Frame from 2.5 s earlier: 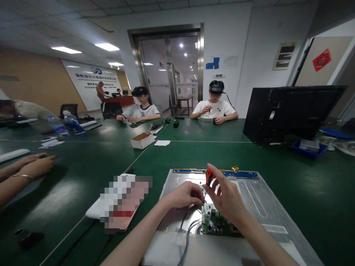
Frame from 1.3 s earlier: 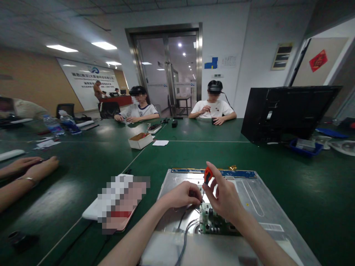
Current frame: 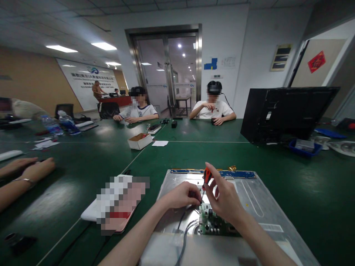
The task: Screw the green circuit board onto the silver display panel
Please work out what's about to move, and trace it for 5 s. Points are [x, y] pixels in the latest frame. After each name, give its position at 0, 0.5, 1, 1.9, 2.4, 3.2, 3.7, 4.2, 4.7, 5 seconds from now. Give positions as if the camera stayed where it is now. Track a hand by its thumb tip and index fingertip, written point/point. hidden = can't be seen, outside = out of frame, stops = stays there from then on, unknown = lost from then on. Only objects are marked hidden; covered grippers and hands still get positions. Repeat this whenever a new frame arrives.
right hand: [207, 186]/[205, 164] [207, 185]/[206, 165] [206, 184]/[206, 167] [203, 180]/[197, 165] [207, 180]/[206, 165] [207, 182]/[204, 163] [205, 180]/[203, 167] [205, 179]/[206, 166] stops

